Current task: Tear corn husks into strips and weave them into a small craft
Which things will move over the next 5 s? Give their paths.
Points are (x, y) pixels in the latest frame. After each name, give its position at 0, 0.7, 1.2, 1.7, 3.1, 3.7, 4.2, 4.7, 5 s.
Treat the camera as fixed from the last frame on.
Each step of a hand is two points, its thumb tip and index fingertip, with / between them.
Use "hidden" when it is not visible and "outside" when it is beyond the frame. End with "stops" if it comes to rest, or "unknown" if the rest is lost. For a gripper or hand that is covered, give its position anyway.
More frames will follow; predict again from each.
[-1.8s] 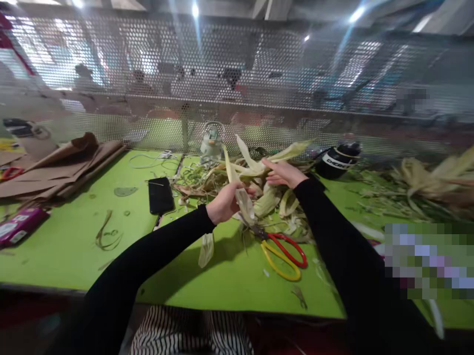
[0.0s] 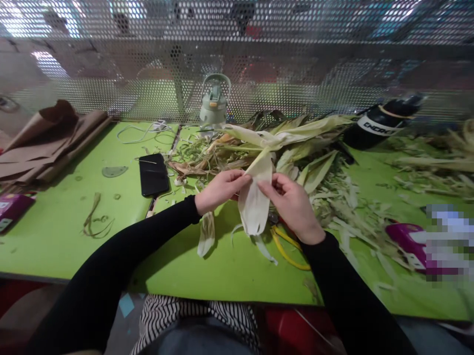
pale pointed corn husk leaf: (256, 192) (260, 186) (260, 185) (257, 192) (253, 187) (257, 190) (267, 192) (249, 178) (248, 178)
left hand: (252, 175)/(252, 183) (262, 185)/(252, 185) (258, 184)/(250, 189) (251, 194)/(249, 195) (241, 171)/(237, 175) (261, 180)/(252, 186) (261, 198)/(256, 201) (247, 170)/(241, 179) (247, 169)/(242, 176)
right hand: (255, 183)/(258, 182) (260, 181)/(265, 188) (259, 187)/(254, 182) (252, 192)/(251, 191) (265, 208)/(255, 200) (248, 191)/(251, 200) (248, 196)/(255, 208) (247, 197)/(252, 197) (244, 198)/(249, 199)

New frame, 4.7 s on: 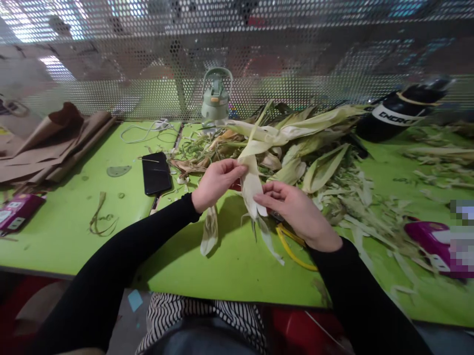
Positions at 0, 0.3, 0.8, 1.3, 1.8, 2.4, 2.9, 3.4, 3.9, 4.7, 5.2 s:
pale pointed corn husk leaf: (251, 175) (251, 175) (238, 180) (240, 180) (246, 172) (244, 168) (243, 167) (245, 168) (245, 172) (232, 180) (251, 165)
left hand: (249, 165)/(244, 175) (250, 165)/(245, 172) (237, 149)/(241, 157) (250, 162)/(247, 169) (253, 173)/(252, 179) (248, 169)/(252, 174) (248, 168)/(249, 175) (246, 169)/(251, 177) (246, 174)/(251, 183) (219, 146)/(228, 151) (251, 186)/(247, 190)
right hand: (250, 194)/(255, 193) (247, 195)/(252, 196) (240, 204)/(249, 208) (241, 201)/(249, 205) (248, 192)/(253, 190) (254, 186)/(258, 189) (255, 186)/(260, 190) (256, 188)/(257, 190) (251, 190)/(254, 189) (242, 199)/(246, 200) (251, 187)/(256, 191)

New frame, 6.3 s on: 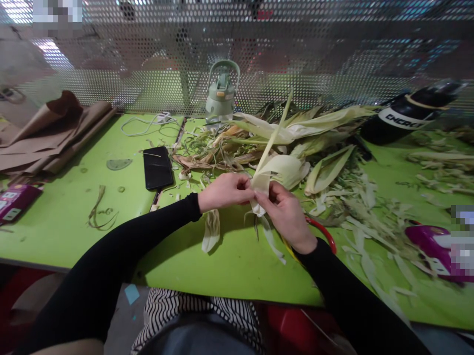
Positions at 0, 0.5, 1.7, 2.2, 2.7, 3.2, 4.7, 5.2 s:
pale pointed corn husk leaf: (268, 175) (296, 175) (260, 177) (241, 167) (199, 142) (169, 117) (213, 118) (310, 106)
cluster of joined corn husks: (296, 128) (296, 128) (296, 128) (296, 128) (296, 128) (296, 128) (298, 131) (324, 147)
thin husk sliver: hidden (235, 147) (221, 161) (221, 161) (221, 161) (221, 161) hidden hidden
left hand: (255, 193)/(247, 198) (203, 137)/(203, 142) (263, 176)/(266, 185) (252, 171)/(261, 177) (205, 149)/(205, 154) (181, 123)/(178, 130) (217, 131)/(220, 135) (305, 122)/(309, 129)
right hand: (252, 191)/(251, 186) (264, 187)/(266, 185) (245, 197)/(246, 193) (236, 210)/(240, 219) (274, 192)/(274, 198) (245, 179)/(249, 180) (308, 128)/(307, 124) (313, 150)/(311, 151)

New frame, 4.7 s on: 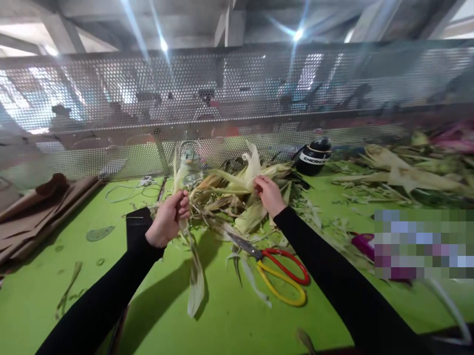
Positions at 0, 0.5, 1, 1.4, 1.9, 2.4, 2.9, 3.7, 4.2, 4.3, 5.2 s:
pale pointed corn husk leaf: (180, 182) (242, 167) (245, 182) (233, 188) (237, 198) (228, 187) (212, 196) (208, 199) (197, 189) (196, 188) (184, 184)
cluster of joined corn husks: (246, 178) (259, 190) (267, 184) (250, 186) (249, 190) (229, 192) (229, 192) (229, 192) (229, 192) (229, 192) (225, 214)
small white split husk piece: hidden hidden (271, 182) (251, 192) (252, 199) (250, 196) (227, 206) (224, 220) (220, 222) (220, 223) (200, 202)
left hand: (185, 190)/(186, 193) (243, 175)/(246, 180) (246, 189)/(250, 191) (233, 197)/(236, 201) (240, 208)/(238, 204) (225, 190)/(230, 193) (219, 202)/(219, 210) (223, 208)/(215, 211) (208, 198)/(205, 203) (206, 196)/(203, 204) (197, 193)/(189, 199)
right hand: (251, 175)/(252, 172) (258, 191)/(259, 191) (256, 192)/(252, 193) (242, 197)/(240, 203) (244, 196)/(244, 205) (245, 203)/(247, 206) (228, 218)/(229, 212) (225, 218)/(228, 221) (223, 222)/(227, 226) (222, 223)/(226, 227) (232, 210)/(234, 213)

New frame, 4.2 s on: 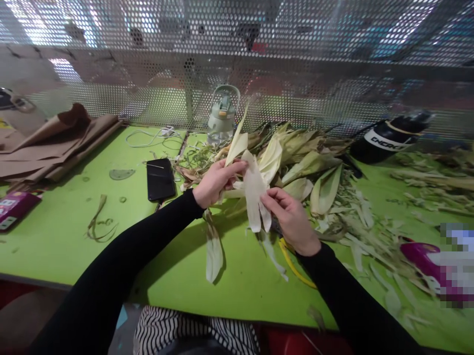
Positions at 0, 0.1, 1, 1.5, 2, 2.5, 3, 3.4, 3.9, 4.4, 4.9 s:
pale pointed corn husk leaf: (236, 149) (235, 148) (221, 140) (233, 121) (278, 181) (281, 188) (270, 165) (256, 154) (228, 126) (190, 104) (251, 150)
cluster of joined corn husks: (270, 166) (270, 166) (261, 186) (271, 185) (296, 194) (314, 193) (284, 199) (276, 204) (254, 184) (226, 153) (265, 203)
small white split husk piece: (255, 193) (254, 194) (235, 166) (242, 154) (243, 161) (255, 161) (242, 155) (241, 154) (245, 163) (248, 172) (246, 168)
broad cream corn husk leaf: hidden hidden hidden hidden hidden hidden (294, 157) (285, 158) (260, 132) (219, 98) (280, 160)
left hand: (246, 163)/(242, 168) (244, 161)/(239, 168) (234, 154)/(222, 160) (241, 137)/(237, 136) (288, 202)/(280, 191) (275, 195)/(275, 194) (275, 177)/(273, 174) (267, 172)/(260, 170) (251, 147)/(237, 144) (213, 117)/(201, 122) (261, 170)/(257, 170)
right hand: (259, 195)/(261, 199) (257, 195)/(259, 200) (270, 183)/(269, 187) (284, 167)/(289, 173) (312, 170)/(315, 178) (339, 172)/(343, 180) (296, 176)/(297, 183) (307, 173)/(303, 184) (288, 181)/(278, 191) (247, 210)/(251, 213) (271, 190)/(255, 197)

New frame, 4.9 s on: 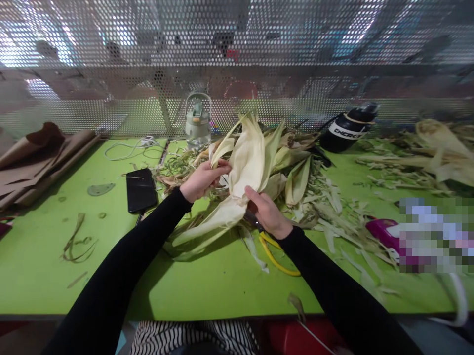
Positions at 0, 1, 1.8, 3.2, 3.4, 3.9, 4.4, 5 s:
pale pointed corn husk leaf: (221, 151) (239, 173) (228, 160) (237, 159) (234, 159) (207, 163) (229, 173) (240, 180)
cluster of joined corn husks: (238, 199) (232, 194) (247, 187) (295, 172) stops
small white split husk piece: (219, 168) (215, 161) hidden (211, 157) (213, 163) (227, 183) (216, 165) (217, 167)
broad cream corn husk leaf: (249, 158) (241, 159) (262, 146) (245, 179) (250, 175) (268, 173) (264, 172) (259, 177)
left hand: (233, 169)/(230, 169) (238, 188)/(236, 187) (237, 171)/(236, 172) (242, 178)/(240, 176) (241, 171)/(237, 177) (214, 157)/(223, 159) (238, 176)/(240, 172) (254, 193)/(250, 192)
right hand: (244, 186)/(232, 195) (230, 197)/(229, 183) (251, 179)/(248, 171) (249, 189)/(248, 187) (253, 185)/(255, 191) (266, 184)/(268, 192) (263, 185)/(266, 190) (255, 191)/(262, 199)

